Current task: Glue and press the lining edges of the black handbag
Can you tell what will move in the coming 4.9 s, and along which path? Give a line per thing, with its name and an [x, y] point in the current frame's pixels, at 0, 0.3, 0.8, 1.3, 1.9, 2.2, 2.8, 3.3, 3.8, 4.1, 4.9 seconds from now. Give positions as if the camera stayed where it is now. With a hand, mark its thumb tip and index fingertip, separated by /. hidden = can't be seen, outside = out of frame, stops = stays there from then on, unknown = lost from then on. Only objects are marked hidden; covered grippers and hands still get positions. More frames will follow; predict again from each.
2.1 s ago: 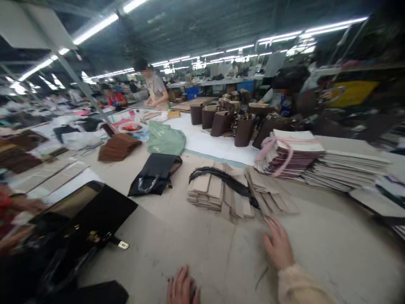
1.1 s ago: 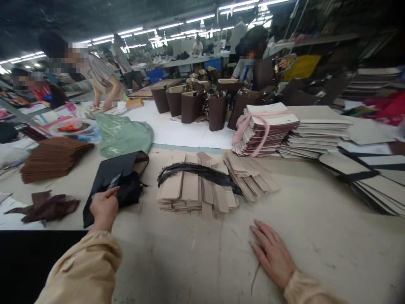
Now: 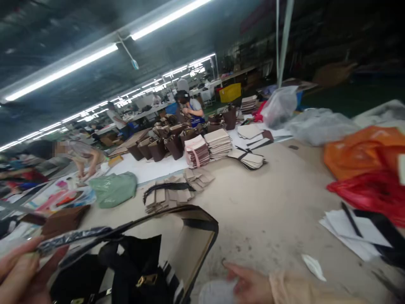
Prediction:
black handbag with wrapped handles: [201, 256] [267, 291] outside outside outside hidden hidden hidden outside outside outside
right hand: [233, 303]/[221, 265] outside/[269, 301] outside outside outside unknown

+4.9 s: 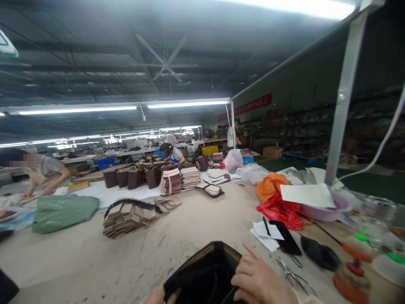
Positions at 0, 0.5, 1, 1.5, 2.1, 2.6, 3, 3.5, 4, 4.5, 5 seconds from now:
black handbag with wrapped handles: [204, 277] outside outside outside outside outside outside outside outside outside outside
right hand: [235, 292]/[234, 293] outside/[250, 300] outside [205, 303]/outside [205, 300]/outside [216, 302]/outside [221, 287]/[229, 299] [220, 281]/[229, 293] [220, 279]/[229, 290] stops

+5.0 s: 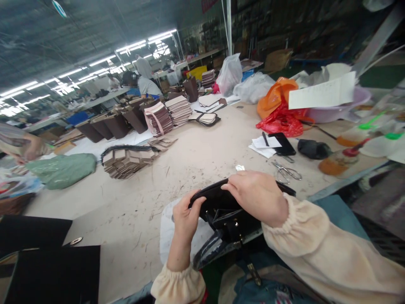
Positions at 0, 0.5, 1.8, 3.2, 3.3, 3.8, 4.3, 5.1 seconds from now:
left hand: [202, 198]/[201, 191] [203, 198]/[204, 190] [207, 191]/[209, 190] [213, 182]/[212, 190] [213, 183]/[212, 191] [215, 184]/[213, 192] [215, 186]/[213, 195] [221, 180]/[216, 188]
right hand: [225, 184]/[235, 189] [225, 181]/[235, 186] [227, 179]/[235, 184] [237, 172]/[241, 177] [237, 171]/[241, 176] [237, 170]/[242, 175] [237, 171]/[242, 175] [240, 171]/[245, 176]

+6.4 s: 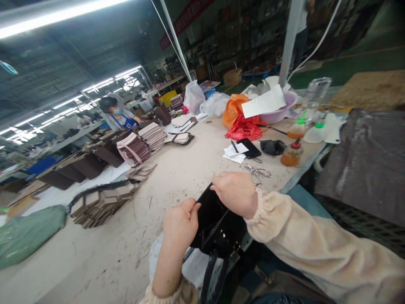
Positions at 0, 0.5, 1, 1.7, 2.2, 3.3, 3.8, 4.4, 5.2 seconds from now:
left hand: [196, 205]/[194, 217] [196, 205]/[194, 217] [196, 205]/[194, 216] [199, 203]/[200, 205] [206, 191]/[204, 199] [207, 192]/[206, 200] [207, 192]/[206, 200] [207, 192]/[206, 200] [210, 190]/[211, 192]
right hand: [213, 185]/[219, 188] [213, 186]/[218, 189] [215, 186]/[216, 185] [213, 185]/[217, 189] [222, 186]/[225, 186] [219, 184]/[223, 189] [218, 181]/[222, 187] stops

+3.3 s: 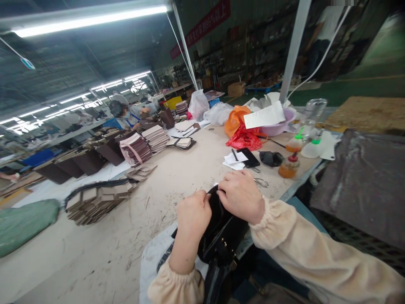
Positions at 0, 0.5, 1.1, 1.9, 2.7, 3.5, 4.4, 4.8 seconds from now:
black handbag with wrapped handles: [220, 232] [220, 231] [219, 232] [219, 231] [225, 223] [220, 223] [219, 221] [212, 231]
left hand: [207, 196]/[205, 203] [207, 196]/[205, 204] [207, 196]/[205, 203] [210, 194]/[210, 196] [212, 187]/[211, 191] [206, 184]/[203, 188] [182, 204]/[182, 214] [172, 240]/[172, 259]
right hand: [219, 189]/[223, 194] [219, 186]/[222, 192] [219, 186]/[221, 190] [218, 186]/[221, 190] [261, 208]/[255, 194] [260, 268]/[254, 271] [259, 212]/[237, 193] [241, 192]/[222, 188]

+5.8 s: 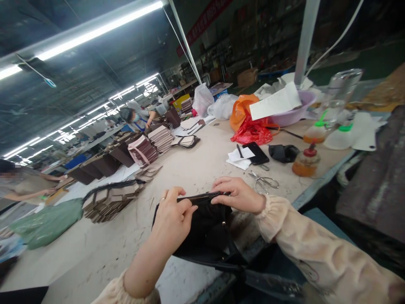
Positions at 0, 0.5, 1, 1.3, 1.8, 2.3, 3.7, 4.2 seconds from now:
left hand: [193, 204]/[190, 212] [192, 198]/[192, 206] [192, 196]/[193, 202] [193, 194]/[194, 201] [193, 194]/[193, 202] [191, 194]/[193, 202] [192, 192]/[192, 199] [192, 191]/[192, 198]
right hand: [213, 202]/[211, 198] [209, 202]/[205, 195] [207, 193]/[208, 192] [206, 190]/[211, 193] [207, 189]/[211, 196] [211, 195]/[199, 184] [202, 192]/[204, 192] [200, 191]/[201, 194]

